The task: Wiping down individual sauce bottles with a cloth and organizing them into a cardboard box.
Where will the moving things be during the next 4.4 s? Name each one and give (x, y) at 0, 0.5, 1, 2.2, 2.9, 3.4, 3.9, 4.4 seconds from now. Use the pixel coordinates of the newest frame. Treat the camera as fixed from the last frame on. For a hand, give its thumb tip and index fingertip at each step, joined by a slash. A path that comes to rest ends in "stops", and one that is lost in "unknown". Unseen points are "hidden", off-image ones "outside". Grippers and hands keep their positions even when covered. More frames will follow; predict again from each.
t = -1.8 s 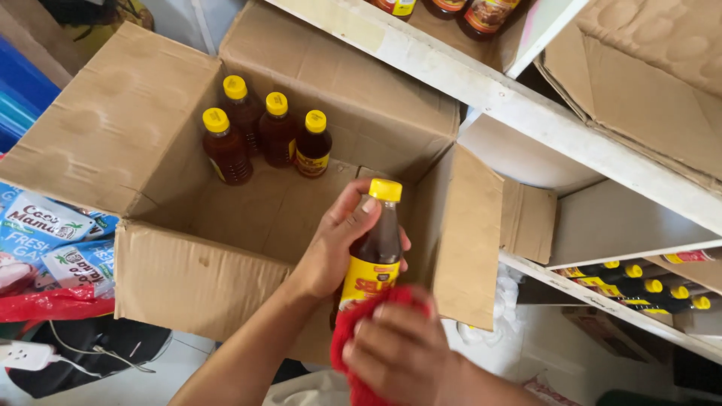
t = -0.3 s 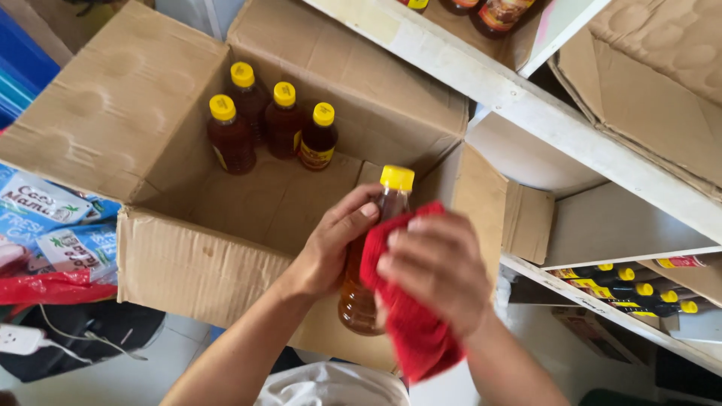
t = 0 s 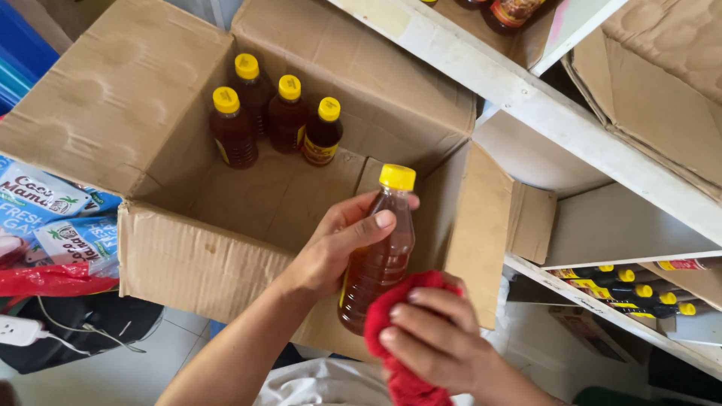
red cloth: (408, 338) (360, 338) (426, 356) (490, 213) (457, 182) (408, 310) (433, 255) (434, 269)
yellow-capped sauce bottle: (376, 254) (386, 245) (379, 250) (392, 268) (387, 281) (334, 217) (346, 221) (418, 236)
left hand: (388, 220)/(413, 206) (405, 225)/(404, 207) (370, 214)/(399, 201) (361, 252)/(412, 233) (430, 301)/(420, 245) (306, 189)/(319, 166) (388, 216)/(310, 167) (456, 223)/(411, 188)
right hand: (378, 365)/(385, 338) (329, 337)/(322, 333) (382, 350)/(399, 319) (458, 193)/(487, 169) (411, 179)/(452, 161) (372, 296)/(419, 275) (409, 259)/(403, 208) (421, 253)/(408, 229)

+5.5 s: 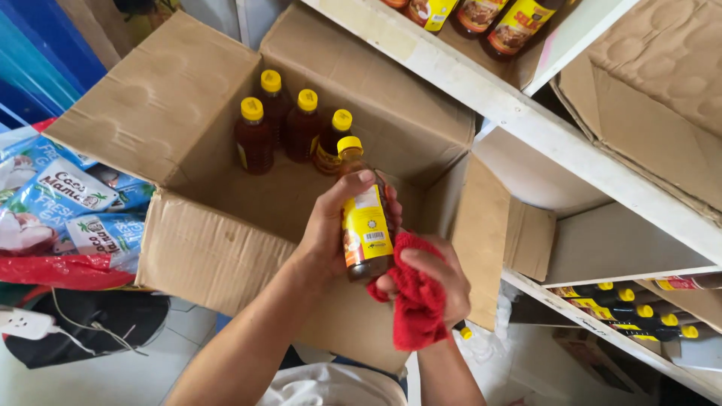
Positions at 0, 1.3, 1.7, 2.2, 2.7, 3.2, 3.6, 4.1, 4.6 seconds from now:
red cloth: (415, 293) (446, 244) (381, 305) (429, 234) (392, 257) (381, 258) (383, 256) (443, 146) (434, 162)
yellow-capped sauce bottle: (363, 212) (338, 210) (351, 205) (377, 218) (362, 211) (343, 186) (360, 197) (385, 232) (381, 213)
left hand: (365, 178)/(387, 194) (309, 172)/(349, 168) (327, 177)/(354, 174) (387, 222)/(374, 178) (371, 211)/(376, 186) (302, 176)/(338, 162) (293, 188)/(373, 164) (391, 259)/(366, 171) (416, 241)/(383, 181)
right hand: (376, 279)/(406, 254) (453, 254)/(434, 215) (353, 292)/(382, 259) (390, 233)/(435, 183) (348, 275)/(409, 201) (358, 263)/(378, 215) (381, 237)/(386, 207) (458, 143)/(439, 83) (395, 207)/(422, 90)

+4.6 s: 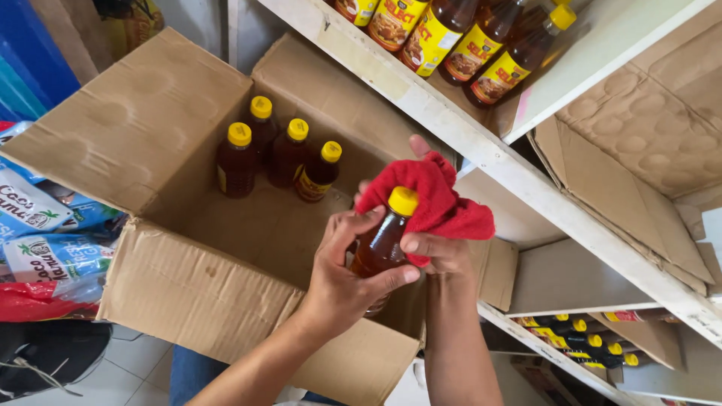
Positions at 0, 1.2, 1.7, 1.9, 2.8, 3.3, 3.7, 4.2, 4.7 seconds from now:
red cloth: (434, 203) (497, 195) (505, 196) (506, 195) (501, 205) (465, 203) (477, 204) (484, 207) (471, 198)
yellow-capped sauce bottle: (381, 248) (427, 229) (430, 232) (436, 225) (438, 221) (410, 211) (415, 215) (419, 218) (409, 216)
left hand: (412, 276)/(382, 217) (427, 298)/(384, 216) (379, 241)/(390, 225) (390, 245)/(398, 221) (414, 274)/(401, 242) (409, 263)/(392, 201) (413, 270)/(397, 210) (409, 273)/(395, 210) (413, 276)/(379, 194)
right hand: (400, 246)/(421, 132) (481, 192)/(466, 167) (496, 207)/(469, 170) (496, 202)/(469, 168) (478, 221)/(448, 171) (418, 223)/(419, 200) (438, 210)/(439, 204) (456, 226)/(445, 161) (438, 205)/(456, 171)

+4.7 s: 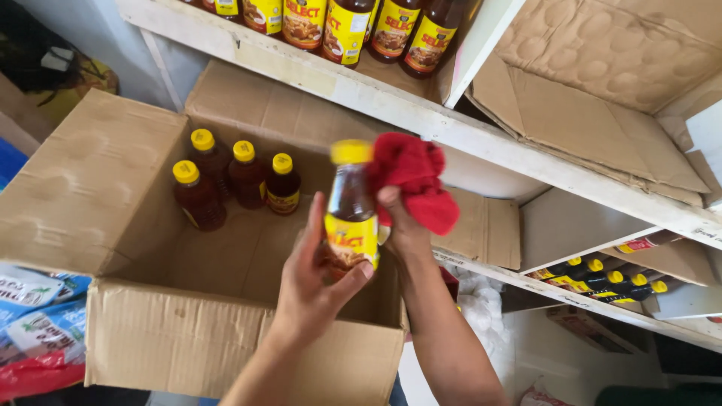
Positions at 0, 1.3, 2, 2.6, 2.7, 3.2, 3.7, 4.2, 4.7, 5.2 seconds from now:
red cloth: (413, 180) (373, 206) (378, 203) (388, 198) (388, 197) (385, 214) (322, 394) (320, 330) (355, 312) (353, 373)
yellow-capped sauce bottle: (351, 214) (407, 17) (399, 24) (382, 38) stops
yellow-capped sauce bottle: (283, 185) (283, 185) (283, 185) (283, 185) (286, 192) (292, 195) (320, 269) (340, 292) (338, 297) (334, 305)
left hand: (368, 272)/(319, 200) (420, 52)/outside (387, 56)/outside (277, 164)/(285, 139) (288, 184)/(291, 151) (291, 181)/(274, 145) (289, 215)/(302, 218) (315, 225)/(331, 238) (289, 226)/(333, 250) (299, 234)/(340, 276)
right hand: (379, 196)/(395, 157) (357, 218)/(367, 176) (360, 215)/(364, 177) (386, 188)/(387, 171) (388, 187)/(385, 171) (372, 235)/(408, 174) (299, 404)/(297, 391) (307, 360)/(297, 301) (333, 321)/(331, 295) (330, 388)/(330, 365)

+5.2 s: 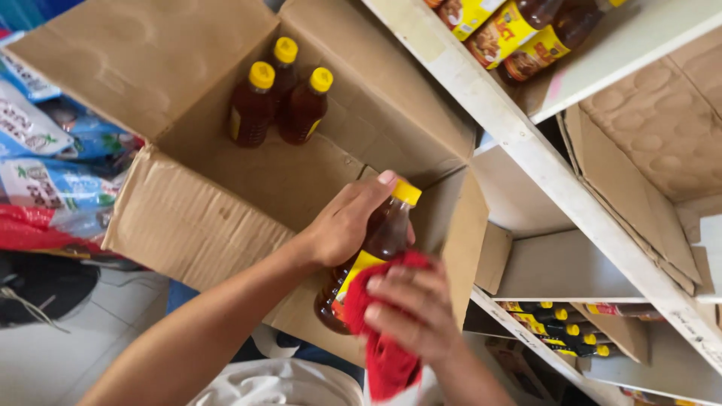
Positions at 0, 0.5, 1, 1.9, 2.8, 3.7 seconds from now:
red cloth: (387, 327) (388, 302) (414, 239) (411, 248) (405, 263) (421, 262)
left hand: (386, 175)/(404, 232) (374, 173)/(384, 197) (394, 189)/(404, 182) (383, 168)/(402, 169) (384, 165)/(400, 174) (392, 179)/(417, 195)
right hand: (355, 333)/(369, 312) (360, 315)/(375, 291) (406, 246)/(414, 217) (380, 253)/(394, 213) (380, 257)/(380, 240) (384, 270)/(404, 233)

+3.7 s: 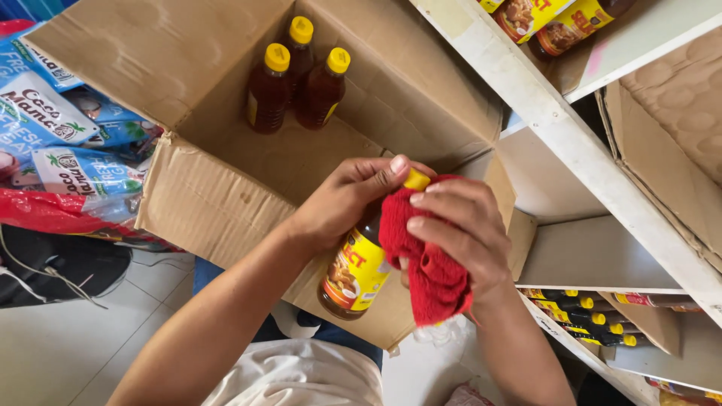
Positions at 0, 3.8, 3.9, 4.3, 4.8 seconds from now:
red cloth: (429, 254) hidden (399, 274) (458, 272) (531, 284)
yellow-capped sauce bottle: (364, 250) (420, 249) (421, 244) (465, 221) (462, 207)
left hand: (399, 166)/(427, 182) (452, 212)/(445, 193) (460, 203)/(452, 180) (510, 223)/(474, 131) (441, 304)/(430, 178)

